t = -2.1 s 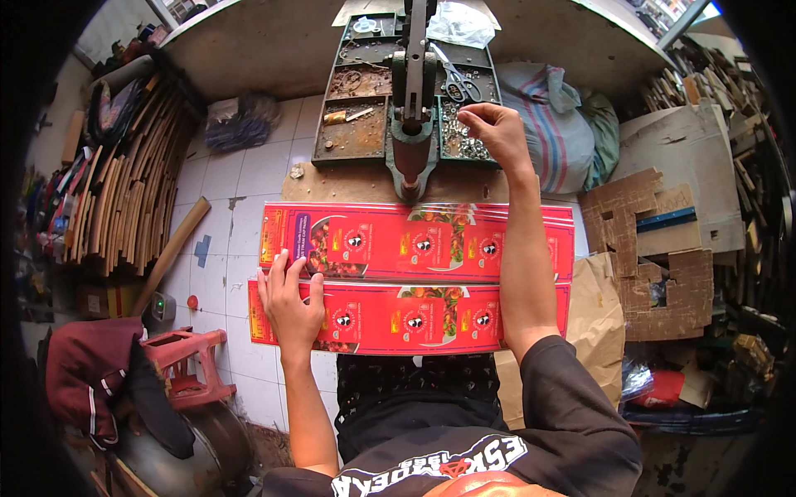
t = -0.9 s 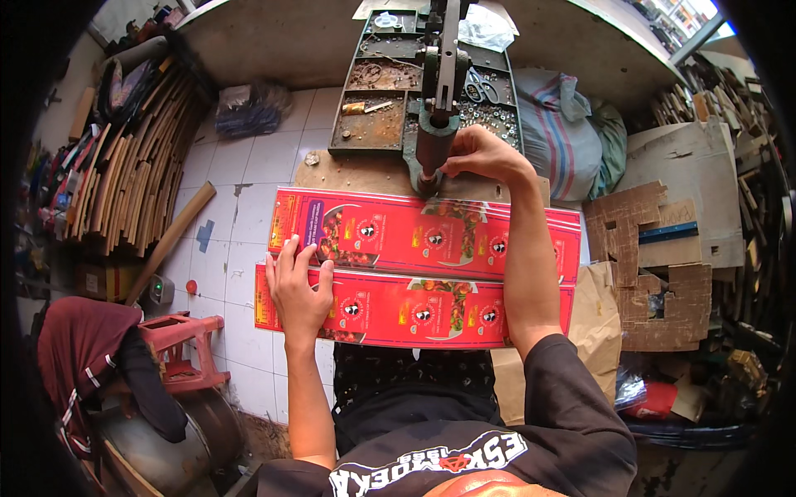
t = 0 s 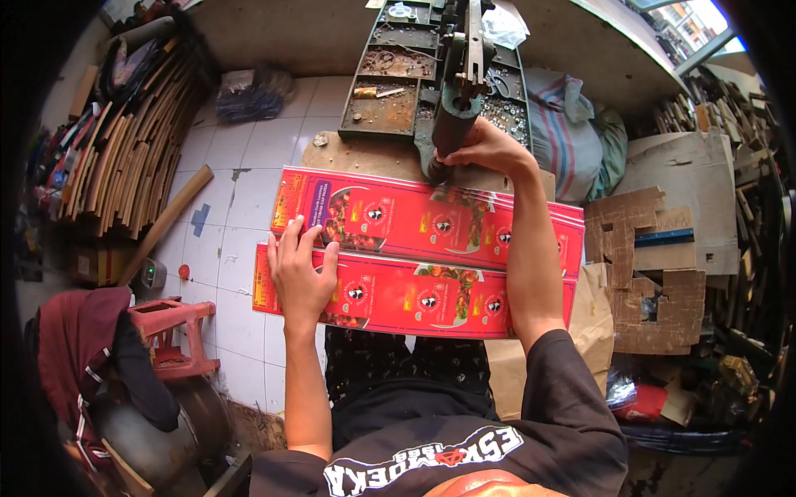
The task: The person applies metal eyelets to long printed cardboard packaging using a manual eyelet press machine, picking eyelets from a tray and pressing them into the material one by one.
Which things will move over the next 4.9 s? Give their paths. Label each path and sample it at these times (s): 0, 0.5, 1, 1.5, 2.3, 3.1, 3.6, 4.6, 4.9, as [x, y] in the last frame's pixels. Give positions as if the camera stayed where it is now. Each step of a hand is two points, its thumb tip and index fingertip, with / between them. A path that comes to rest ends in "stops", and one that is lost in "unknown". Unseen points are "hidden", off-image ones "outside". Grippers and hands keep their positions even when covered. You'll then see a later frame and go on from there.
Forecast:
long red printed cardboard strip: [418, 299] [418, 299] [418, 299] [416, 296] [407, 300] [402, 326] [479, 306] [473, 277] [475, 278]
left hand: [329, 245]/[316, 230] [331, 244]/[316, 227] [329, 242]/[314, 219] [251, 274]/[241, 263] [222, 285]/[221, 259] [313, 257]/[299, 223] [433, 204]/[436, 193] [419, 198]/[424, 188] [421, 198]/[426, 189]
right hand: [448, 164]/[440, 150] [447, 169]/[436, 150] [500, 152]/[499, 163] [570, 295]/[583, 287] [583, 299]/[589, 289] [559, 371]/[555, 336] [514, 339]/[529, 301] [514, 320]/[522, 283] [515, 322]/[523, 285]

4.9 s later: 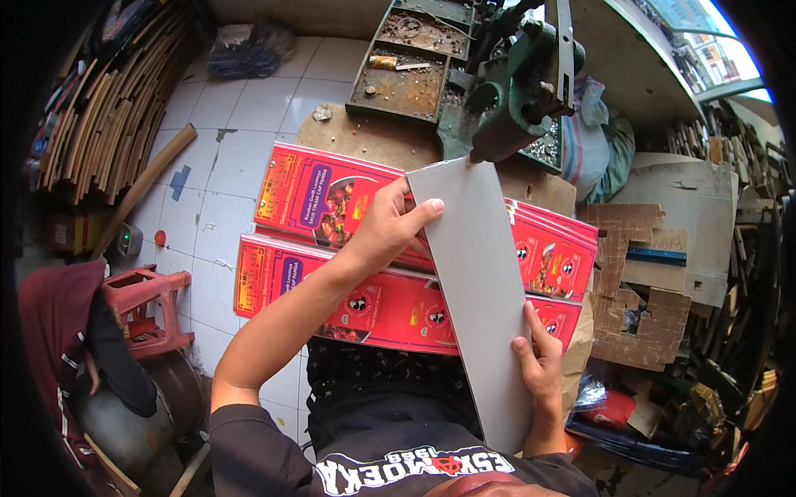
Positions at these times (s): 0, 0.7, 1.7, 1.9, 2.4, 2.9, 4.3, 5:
long red printed cardboard strip: [485, 296] [486, 302] [475, 326] [475, 325] [478, 326] [477, 325] [477, 325] [483, 317]
left hand: [440, 202]/[443, 188] [442, 201]/[444, 185] [437, 222]/[442, 202] [439, 221]/[441, 201] [442, 221]/[449, 200] stops
right hand: [517, 340]/[530, 303] [516, 340]/[531, 304] [527, 132]/[520, 119] [527, 123]/[521, 121] [532, 123]/[526, 120] [536, 120]/[530, 113] [476, 158]/[476, 144] [517, 253]/[518, 225]

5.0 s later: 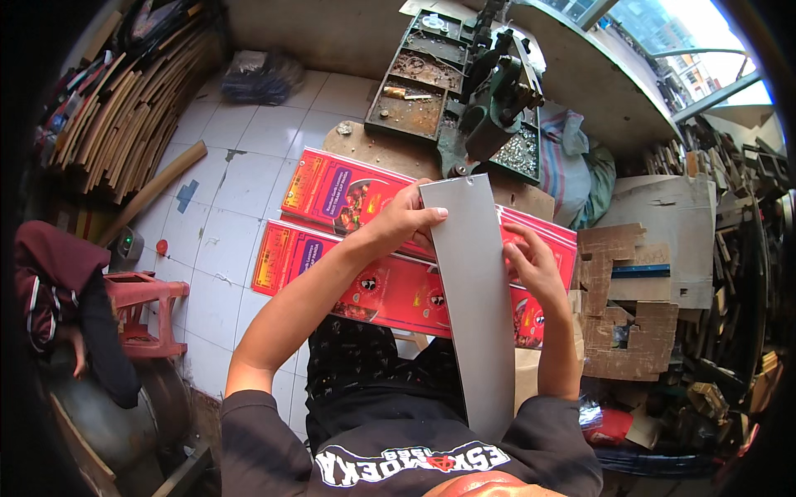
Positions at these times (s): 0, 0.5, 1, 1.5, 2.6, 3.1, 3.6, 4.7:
long red printed cardboard strip: [478, 301] [494, 288] [493, 282] [495, 283] [508, 292] [531, 280] [548, 267] [520, 285]
left hand: [445, 210]/[450, 196] [459, 201]/[459, 199] [459, 202]/[458, 199] [460, 203]/[459, 201] [470, 221]/[480, 201] [406, 212]/[450, 200] [407, 247]/[419, 213] [354, 252]/[357, 237]
right hand: [505, 249]/[504, 227] [516, 288]/[530, 254] [516, 287]/[526, 256] [515, 286]/[525, 256] [554, 351]/[498, 320] [539, 362]/[569, 307] [559, 327]/[600, 293] [548, 328]/[558, 305]

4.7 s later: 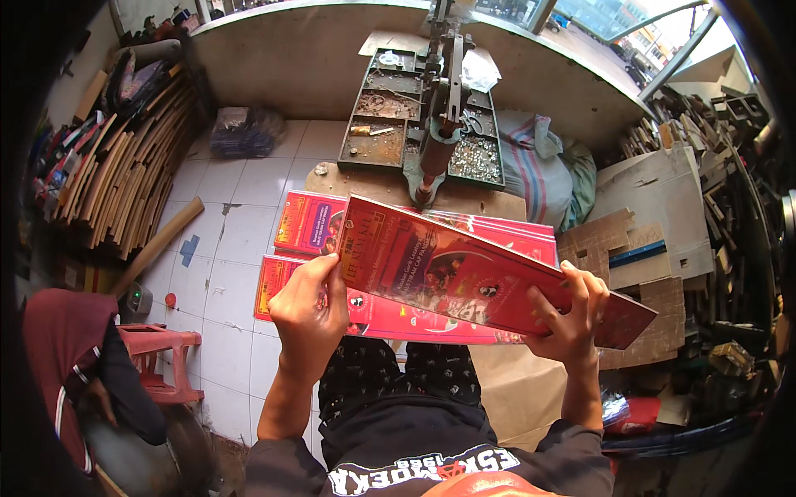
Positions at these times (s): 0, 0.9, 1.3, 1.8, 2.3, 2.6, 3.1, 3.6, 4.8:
long red printed cardboard strip: [485, 276] [463, 284] [467, 287] [465, 289] [459, 288] [461, 283] [468, 286] [471, 287] [453, 353]
left hand: [333, 267]/[332, 253] [343, 253]/[333, 228] [334, 258]/[325, 239] [332, 259]/[325, 258] [318, 252]/[316, 255] [328, 253]/[322, 235] [344, 260]/[342, 233] [346, 256]/[338, 245] [311, 329]/[295, 317]
right hand: [531, 318]/[530, 291] [524, 322]/[529, 296] [519, 324]/[518, 300] [517, 328]/[515, 302] [514, 324]/[514, 303] [517, 327]/[523, 300] [513, 331]/[531, 299] [533, 320]/[540, 298] [476, 368]/[462, 347]

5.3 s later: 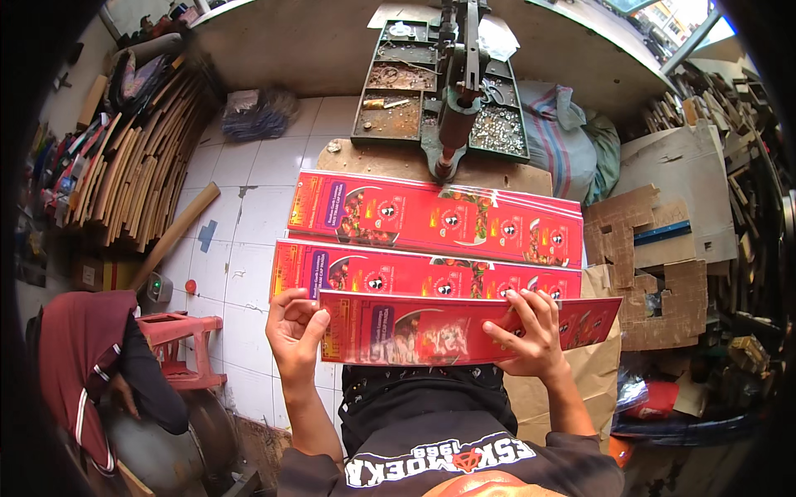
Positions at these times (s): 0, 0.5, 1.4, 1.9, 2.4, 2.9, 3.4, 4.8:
long red printed cardboard strip: [466, 331] [474, 229] [432, 219] [443, 218] stops
left hand: [319, 315]/[301, 293] [322, 299]/[316, 287] [290, 215]/[269, 201] [316, 211]/[310, 189] [339, 191]/[322, 165] [377, 188]/[375, 173] stops
right hand: [495, 355]/[486, 325] [467, 261]/[452, 210] [568, 236]/[588, 231] [566, 232]/[570, 230] [543, 213]/[566, 195] [495, 209]/[504, 188] stops

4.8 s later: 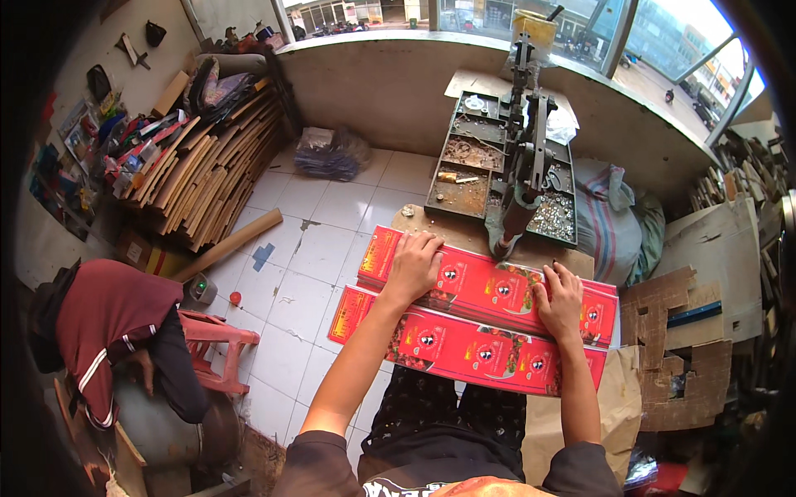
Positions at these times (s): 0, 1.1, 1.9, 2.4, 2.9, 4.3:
left hand: [439, 254]/[440, 240] [349, 313]/[338, 296] [349, 315]/[339, 299] [350, 313]/[341, 299] [339, 300]/[332, 286] [362, 307]/[356, 296]
right hand: [538, 287]/[549, 268] [584, 367]/[596, 359] [596, 364]/[602, 364] [603, 360]/[607, 363] [615, 354]/[616, 357] [541, 221]/[536, 212]

